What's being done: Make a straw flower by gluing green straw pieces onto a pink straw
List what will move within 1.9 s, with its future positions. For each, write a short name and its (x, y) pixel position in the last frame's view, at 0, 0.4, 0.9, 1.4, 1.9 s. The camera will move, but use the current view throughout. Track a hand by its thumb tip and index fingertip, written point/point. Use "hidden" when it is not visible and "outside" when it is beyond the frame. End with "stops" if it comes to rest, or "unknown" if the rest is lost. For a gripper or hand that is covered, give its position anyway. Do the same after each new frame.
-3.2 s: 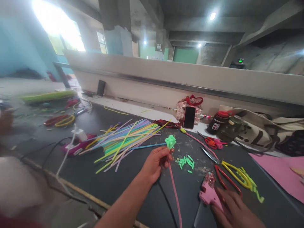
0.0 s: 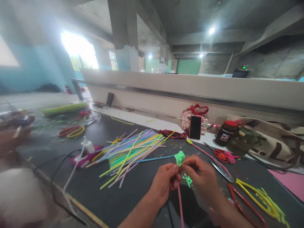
pink straw with green flower head: (179, 170) (179, 170) (182, 174) (182, 174) (182, 176)
left hand: (179, 165)/(180, 174) (179, 166)/(181, 175) (181, 169)/(182, 181) (182, 169)/(183, 181) (184, 172)/(181, 180)
right hand: (184, 166)/(183, 169) (185, 173)/(184, 161) (184, 176)/(184, 172) (180, 175)/(183, 172) (189, 163)/(182, 155)

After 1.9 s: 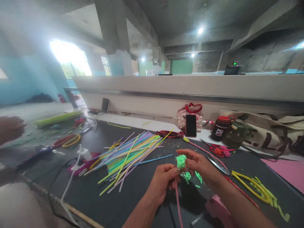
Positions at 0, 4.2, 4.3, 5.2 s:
pink straw with green flower head: (178, 173) (174, 169) (171, 167) (174, 170)
pink hot glue gun: (218, 210) hidden (224, 197) (214, 210)
left hand: (180, 169)/(178, 177) (174, 164)/(177, 167) (172, 162)/(175, 163) (175, 164)/(178, 166)

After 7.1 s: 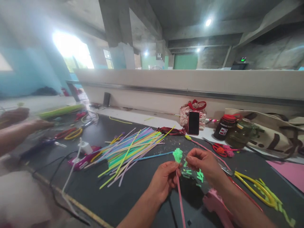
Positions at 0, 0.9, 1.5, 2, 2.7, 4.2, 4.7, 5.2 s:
pink straw with green flower head: (177, 167) (178, 168) (178, 168) (178, 168) (172, 163) (180, 175) (187, 183) (186, 180)
short green straw piece: (185, 164) (182, 161) (181, 161) (180, 160) (178, 156) stops
left hand: (178, 164)/(181, 167) (180, 163)/(180, 171) (180, 163)/(180, 171) (180, 164)/(180, 173) (175, 161)/(176, 164) (181, 173)/(181, 182) (188, 181)/(189, 194) (190, 184)/(190, 189)
right hand: (186, 158)/(189, 162) (183, 157)/(186, 161) (183, 158)/(185, 161) (182, 158)/(184, 164) (185, 161)/(186, 166) (183, 183)/(178, 169) (194, 187)/(183, 167) (188, 178)/(180, 165)

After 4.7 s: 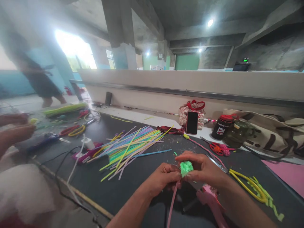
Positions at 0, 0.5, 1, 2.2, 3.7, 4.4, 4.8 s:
pink straw with green flower head: (181, 177) (181, 174) (179, 171) (182, 173) (182, 174) (183, 173) (176, 167)
left hand: (182, 175)/(182, 187) (184, 177)/(184, 182) (182, 171)/(180, 181) (186, 172)/(182, 183) (185, 175)/(187, 184) (185, 174)/(186, 177) (176, 162)/(180, 166)
right hand: (187, 180)/(178, 162) (182, 172)/(176, 161) (187, 163)/(179, 152) (183, 174)/(175, 158) (183, 168)/(177, 159) (181, 167)/(177, 158) (184, 152)/(180, 152)

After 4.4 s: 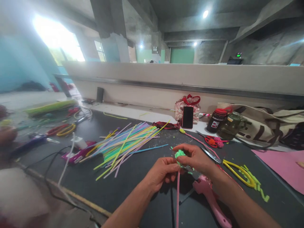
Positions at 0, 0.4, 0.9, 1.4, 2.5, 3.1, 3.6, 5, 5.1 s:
pink straw with green flower head: (179, 167) (173, 161) (175, 166) (176, 167) (177, 170) (179, 160) (178, 159) stops
left hand: (181, 167)/(182, 170) (172, 156)/(177, 160) (177, 161)/(176, 168) (178, 165)/(178, 168) (180, 169)/(181, 171) (176, 161)/(175, 161) stops
right hand: (178, 160)/(173, 153) (180, 146)/(176, 147) (180, 153)/(173, 149) (182, 168)/(176, 157) (178, 177)/(170, 164) (177, 166)/(173, 155) (177, 160)/(174, 158) (179, 160)/(179, 159) (180, 165)/(176, 151)

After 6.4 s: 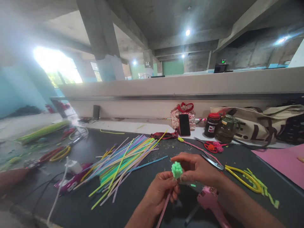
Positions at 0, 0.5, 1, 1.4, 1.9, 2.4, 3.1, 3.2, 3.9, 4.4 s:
left hand: (178, 179)/(178, 183) (180, 179)/(180, 185) (177, 175)/(179, 180) (174, 172)/(175, 179) (175, 173)/(175, 182) (175, 170)/(179, 181) (179, 185)/(179, 188) (180, 185)/(177, 188) (177, 177)/(180, 181) (175, 173)/(180, 182)
right hand: (180, 179)/(172, 162) (182, 186)/(173, 166) (180, 175)/(172, 163) (177, 174)/(173, 168) (174, 176)/(171, 173) (180, 162)/(173, 160) (181, 171)/(173, 170) (181, 171)/(174, 169) (180, 172)/(172, 163) (182, 174)/(176, 166)

